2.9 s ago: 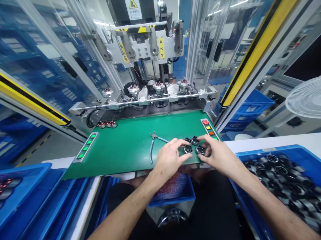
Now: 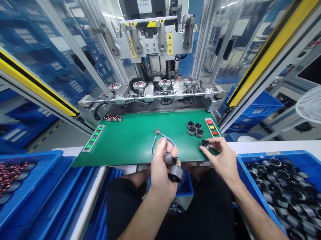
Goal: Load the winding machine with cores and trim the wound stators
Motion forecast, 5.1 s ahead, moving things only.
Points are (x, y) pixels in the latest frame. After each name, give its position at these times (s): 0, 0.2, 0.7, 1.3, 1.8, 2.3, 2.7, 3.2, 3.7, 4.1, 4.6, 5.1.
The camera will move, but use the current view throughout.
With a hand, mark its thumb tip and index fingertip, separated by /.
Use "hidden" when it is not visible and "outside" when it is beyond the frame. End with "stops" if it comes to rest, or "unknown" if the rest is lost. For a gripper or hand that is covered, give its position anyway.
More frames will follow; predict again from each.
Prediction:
black unwound stator core: (204, 143) (205, 144) (206, 139) (206, 139) (206, 139) (206, 139) (206, 139) (206, 139) (206, 139) (203, 138) (200, 136) (200, 134)
black unwound stator core: (175, 174) (175, 173) (183, 171) (209, 157) (207, 144) (207, 145) (207, 145) (207, 145) (207, 145) (204, 147) (202, 144) (202, 141)
black unwound stator core: (169, 159) (169, 159) (171, 155) (181, 154) (190, 142) (192, 139) (192, 140) (195, 140) (195, 140) (194, 139) (194, 135) (193, 135)
black unwound stator core: hidden hidden hidden hidden hidden hidden hidden (214, 175) (193, 150) (195, 148) (195, 144) (194, 143)
left hand: (170, 134)/(166, 147) (167, 135)/(162, 148) (180, 143)/(169, 140) (177, 149)/(183, 150) (194, 144)/(195, 142) (193, 142)/(191, 139) (192, 143)/(191, 137) (229, 189)/(218, 169) (194, 156)/(192, 148) (197, 156)/(185, 126) (199, 151)/(189, 124) (200, 153)/(185, 123)
right hand: (202, 145)/(208, 142) (203, 145)/(206, 140) (177, 177)/(181, 172) (207, 161)/(209, 154) (205, 152)/(204, 138) (256, 174)/(260, 177) (264, 178)/(266, 171) (222, 181)/(215, 179) (211, 158)/(215, 139) (204, 153)/(202, 136) (202, 150)/(199, 131) (205, 146)/(203, 128)

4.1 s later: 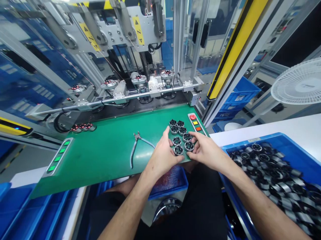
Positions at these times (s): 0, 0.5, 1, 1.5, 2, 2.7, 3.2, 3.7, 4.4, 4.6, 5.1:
black unwound stator core: (181, 124) (181, 124) (181, 124) (181, 124) (181, 124) (178, 121) (177, 118) stops
black unwound stator core: (183, 131) (183, 131) (183, 131) (183, 131) (183, 131) (180, 126) (179, 123) stops
black unwound stator core: (187, 137) (185, 135) (183, 133) (183, 133) (183, 133) (183, 133) (182, 131) stops
black unwound stator core: (189, 146) (187, 143) (185, 141) (185, 141) (185, 141) (186, 141) (185, 138) stops
black unwound stator core: (177, 141) (177, 136) (176, 136) (176, 136) (176, 136) (175, 135) (175, 132) stops
black unwound stator core: (178, 151) (178, 145) (178, 144) (178, 144) (178, 144) (178, 143) (177, 140) stops
left hand: (182, 158)/(167, 126) (184, 152)/(171, 123) (185, 154)/(167, 123) (158, 126)/(162, 118) (194, 149)/(167, 120) (189, 146)/(168, 123) (188, 144)/(168, 121) (179, 172)/(162, 139) (130, 161)/(128, 161) (132, 161)/(132, 163) (129, 118)/(128, 112)
right hand: (189, 153)/(187, 134) (187, 149)/(183, 130) (189, 146)/(186, 126) (191, 116)/(182, 112) (193, 117)/(182, 113) (188, 119)/(181, 114) (184, 117)/(179, 112) (189, 141)/(193, 127) (186, 142)/(194, 132) (187, 144)/(196, 133) (169, 88)/(166, 81)

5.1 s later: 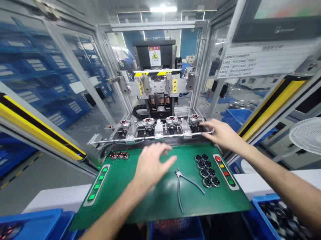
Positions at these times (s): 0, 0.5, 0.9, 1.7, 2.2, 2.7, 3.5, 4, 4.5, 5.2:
copper-wound stator: (195, 118) (196, 116) (195, 115) (200, 115) (199, 154) (195, 235) (153, 181) stops
copper-wound stator: (172, 119) (171, 117) (171, 118) (174, 118) (170, 112) (151, 167) (147, 180) stops
left hand: (173, 157)/(172, 152) (173, 122)/(171, 118) (172, 122)/(171, 119) (176, 121)/(174, 118) (177, 117)/(175, 114) (155, 169)/(151, 160) (122, 128)/(120, 123) (127, 127)/(126, 123) (127, 125)/(127, 121) (129, 127)/(129, 122)
right hand: (203, 133)/(199, 125) (198, 121)/(195, 118) (197, 120)/(196, 117) (199, 121)/(201, 121) unknown

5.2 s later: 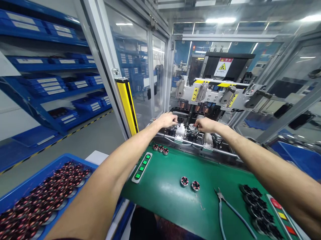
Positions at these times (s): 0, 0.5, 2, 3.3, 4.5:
copper-wound stator: (195, 126) (194, 126) (193, 182) hidden hidden
copper-wound stator: (174, 121) (172, 121) (187, 180) hidden hidden
left hand: (176, 125)/(176, 121) (176, 123)/(176, 120) (187, 202)/(182, 175) outside outside
right hand: (196, 130)/(195, 127) (193, 129)/(196, 127) (190, 203)/(194, 178) unknown

